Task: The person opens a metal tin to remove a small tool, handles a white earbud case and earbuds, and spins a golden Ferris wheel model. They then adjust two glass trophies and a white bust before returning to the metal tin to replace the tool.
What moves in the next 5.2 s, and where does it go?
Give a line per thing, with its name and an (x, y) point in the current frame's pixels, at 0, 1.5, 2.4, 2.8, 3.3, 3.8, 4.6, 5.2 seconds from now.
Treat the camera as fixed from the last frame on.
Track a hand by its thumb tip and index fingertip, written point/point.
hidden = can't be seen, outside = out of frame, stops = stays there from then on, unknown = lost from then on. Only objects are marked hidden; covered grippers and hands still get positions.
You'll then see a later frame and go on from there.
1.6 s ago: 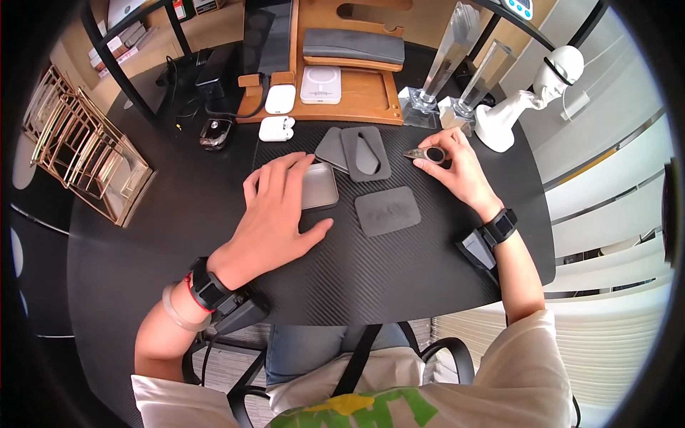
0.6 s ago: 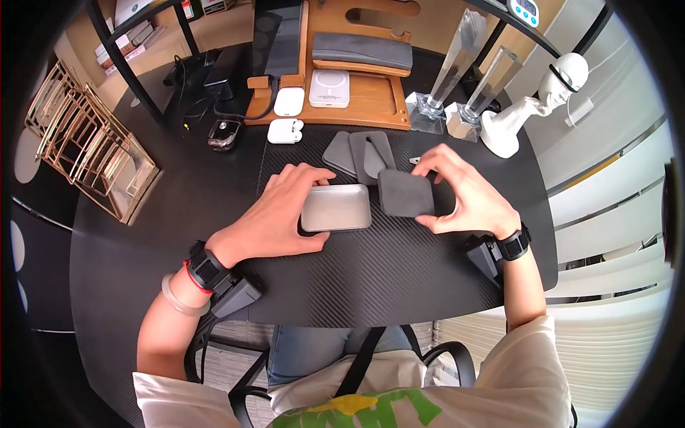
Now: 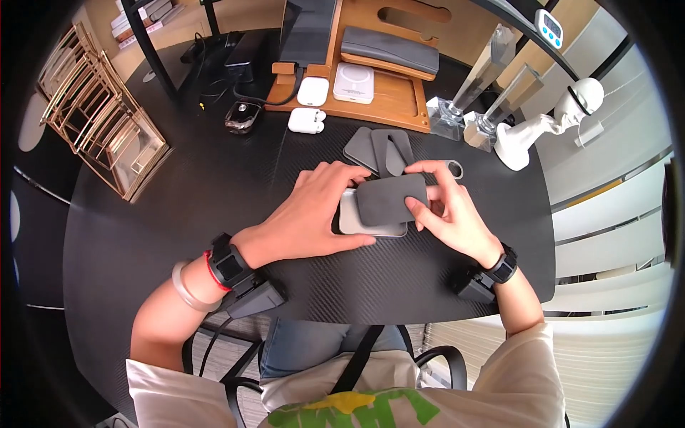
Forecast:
metal tin base: (369, 218) (360, 216) (361, 216) (359, 216) (360, 208) (356, 202) (367, 204) (365, 206)
flat gray foam pad: (392, 200) (361, 217) (357, 213) (357, 213) (357, 213) (357, 213) hidden hidden
gray foam insert with teardrop cutout: (392, 152) (392, 152) (392, 152) (394, 156) (412, 155) (380, 194) (368, 203) (366, 205)
left hand: (367, 238)/(367, 179) (352, 248)/(371, 217) (335, 228)/(357, 181) (347, 248)/(360, 182) (349, 239)/(356, 177) (352, 228)/(353, 158) (348, 219)/(353, 173) (341, 219)/(344, 177)
right hand: (409, 201)/(409, 180) (400, 233)/(406, 215) (413, 187)/(426, 157) (403, 153)/(403, 124) (425, 145)/(425, 127) (395, 203)/(395, 161) (398, 221)/(400, 179) (405, 220)/(406, 194)

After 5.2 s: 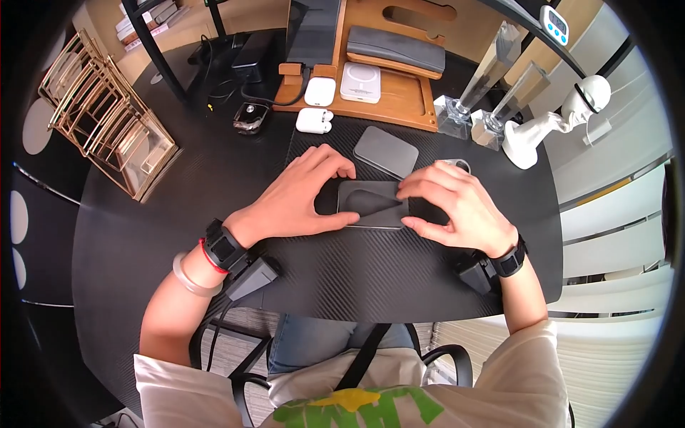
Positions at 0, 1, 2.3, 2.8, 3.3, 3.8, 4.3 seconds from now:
teardrop-shaped metal tool: (456, 166) (456, 166) (456, 166) (456, 166) (452, 171) (472, 209) (436, 189)
left hand: (348, 218)/(351, 177) (346, 229)/(351, 175) (341, 226)/(357, 187) (342, 225)/(355, 188) (342, 226)/(357, 187) (342, 227)/(355, 187) (346, 233)/(361, 194)
right hand: (411, 220)/(412, 194) (411, 229)/(398, 200) (391, 219)/(394, 192) (395, 215)/(396, 196) (451, 179)/(452, 163) (462, 200)/(495, 190) (446, 205)/(444, 174)

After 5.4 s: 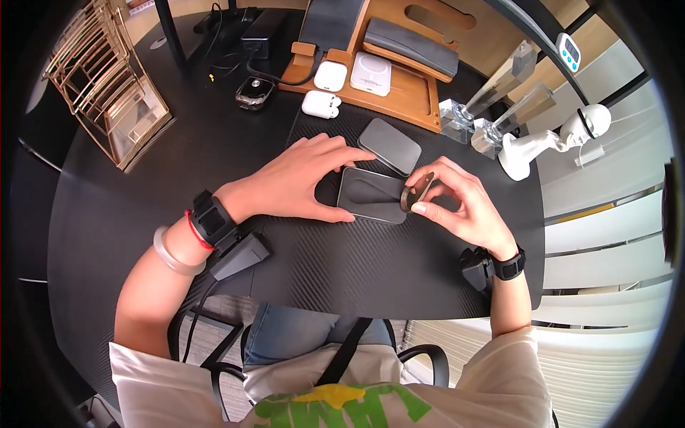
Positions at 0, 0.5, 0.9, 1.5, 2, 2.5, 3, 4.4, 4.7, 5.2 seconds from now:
teardrop-shaped metal tool: (416, 192) (405, 191) (386, 175) (399, 196) (399, 205) (396, 211) (378, 206) (367, 173) (359, 162) (364, 179)
left hand: (346, 220)/(373, 158) (347, 221)/(361, 172) (348, 221)/(359, 171) (346, 221)/(358, 171) (344, 221)/(360, 171) (344, 219)/(361, 171) (344, 220)/(359, 171) (345, 220)/(357, 159) (345, 219)/(357, 152) (345, 216)/(357, 141)
right hand: (414, 207)/(416, 190) (405, 209)/(405, 187) (385, 187)/(391, 173) (393, 203)/(399, 192) (399, 208)/(407, 198) (390, 217)/(400, 207) (372, 212)/(381, 199) (363, 178)/(372, 170) (354, 172)/(357, 162) (350, 191)/(354, 179)

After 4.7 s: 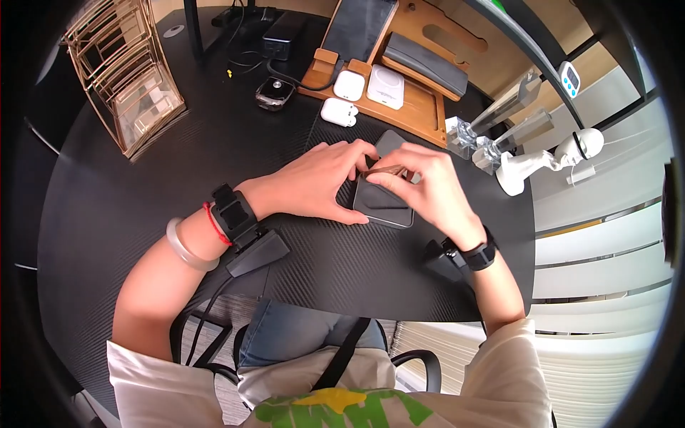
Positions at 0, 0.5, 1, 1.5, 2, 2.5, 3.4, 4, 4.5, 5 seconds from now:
metal tin base: (383, 202) (382, 200) (383, 199) (383, 198) (384, 196) (383, 197) (403, 185) (401, 189) (403, 191) (389, 198)
gray foam insert with teardrop cutout: (383, 201) (379, 199) (381, 197) (383, 197) (384, 196) (383, 197) (403, 185) (401, 189) (403, 191) (389, 198)
teardrop-shaped metal tool: (383, 171) (386, 186) (402, 193) (423, 190) (393, 178) (383, 192) (400, 180) (397, 186) (398, 187) (384, 191)
left hand: (360, 224)/(375, 161) (361, 221)/(377, 150) (361, 221)/(378, 151) (360, 220)/(376, 153) (359, 222)/(378, 155) (361, 220)/(374, 156) (389, 175)/(392, 165) (386, 173)/(385, 182) (388, 179)/(387, 182) (392, 193)/(387, 184)
right hand: (375, 180)/(378, 170) (371, 197)/(374, 186) (393, 204)/(393, 195) (410, 197)/(410, 186) (399, 183)/(394, 164) (392, 203)/(392, 184) (424, 177)/(411, 176) (418, 186)/(412, 181) (414, 193)/(413, 180) (402, 201)/(400, 186)

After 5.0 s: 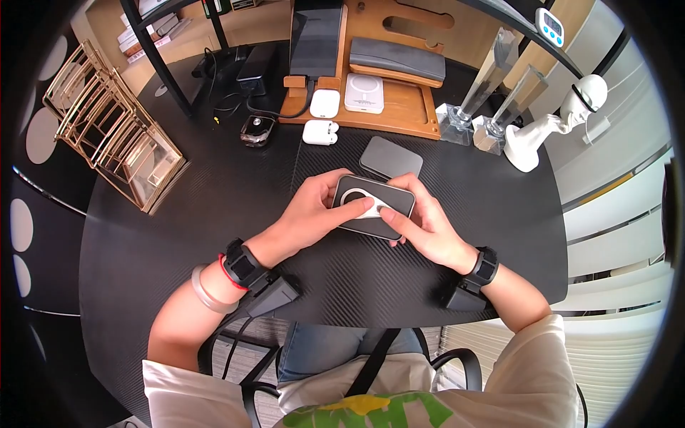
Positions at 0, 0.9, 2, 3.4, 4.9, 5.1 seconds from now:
metal tin base: (372, 209) (351, 170) (378, 200) (374, 220) (375, 165) (387, 156)
gray foam insert with teardrop cutout: (372, 209) (351, 171) hidden hidden hidden hidden
teardrop-shaped metal tool: (366, 203) (346, 172) hidden hidden hidden hidden
metal tin lid: (391, 159) (399, 152) (378, 181) (374, 216) (375, 162) (387, 151)
left hand: (372, 204)/(370, 194) (328, 154)/(345, 156) (350, 191)/(361, 159) (346, 168)/(347, 202) (360, 186)/(348, 224) (355, 174)/(356, 220)
right hand: (385, 210)/(385, 194) (408, 178)/(422, 140) (411, 199)/(405, 177) (410, 194)/(418, 219) (411, 186)/(389, 215) (419, 175)/(404, 196)

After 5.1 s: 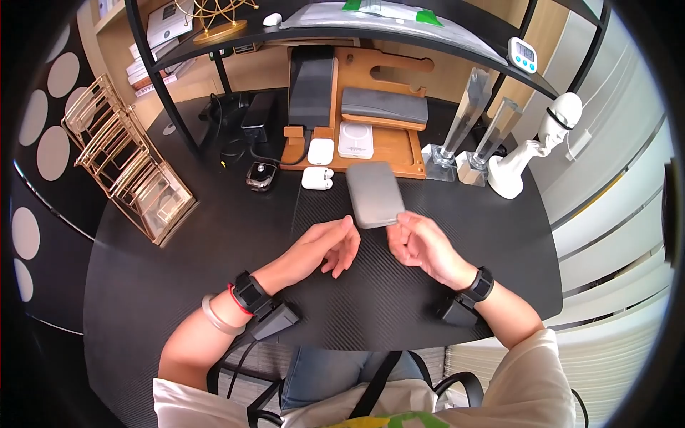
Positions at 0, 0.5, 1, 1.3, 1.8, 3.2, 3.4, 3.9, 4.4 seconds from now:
metal tin base: (376, 198) (395, 154) (394, 147) stops
metal tin lid: (376, 194) (395, 151) (394, 145) stops
tall glass trophy: (460, 122) (460, 122) (460, 122) (460, 122) (460, 122) (440, 185) (441, 189) (446, 209) (447, 220)
left hand: (347, 216)/(350, 255) (359, 240)/(356, 256) (364, 255)/(360, 263) (363, 254)/(359, 262) (363, 253)/(359, 261) (377, 238)/(368, 237) (394, 240)/(385, 219) (395, 244)/(398, 220) (396, 257)/(406, 220)
right hand: (403, 213)/(391, 233) (409, 160)/(403, 181) (405, 181)/(400, 156) (411, 179)/(400, 153) (458, 136)/(480, 130) (425, 227)/(430, 204) (423, 234)/(430, 204) (429, 243)/(427, 213) (426, 248)/(431, 218)

